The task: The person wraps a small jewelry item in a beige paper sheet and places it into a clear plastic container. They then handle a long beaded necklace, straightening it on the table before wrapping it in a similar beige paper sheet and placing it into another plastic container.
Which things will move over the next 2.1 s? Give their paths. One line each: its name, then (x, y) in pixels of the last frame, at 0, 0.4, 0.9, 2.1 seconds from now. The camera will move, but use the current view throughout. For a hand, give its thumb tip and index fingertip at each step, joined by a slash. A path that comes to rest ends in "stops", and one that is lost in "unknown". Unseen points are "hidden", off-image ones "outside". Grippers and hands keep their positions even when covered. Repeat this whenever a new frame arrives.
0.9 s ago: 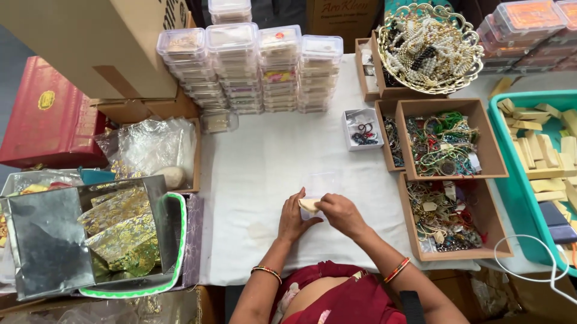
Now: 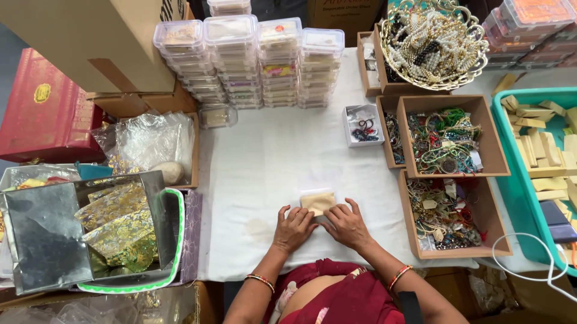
beige paper packet: (317, 203) (320, 203) (317, 201) (240, 132)
clear plastic container: (317, 203) (320, 204) (317, 202) (240, 132)
left hand: (317, 225)/(311, 213) (313, 207)/(312, 199) (315, 225)/(313, 202) (265, 209)/(252, 192)
right hand: (323, 223)/(326, 212) (328, 207)/(325, 197) (327, 223)/(325, 203) (252, 150)/(252, 130)

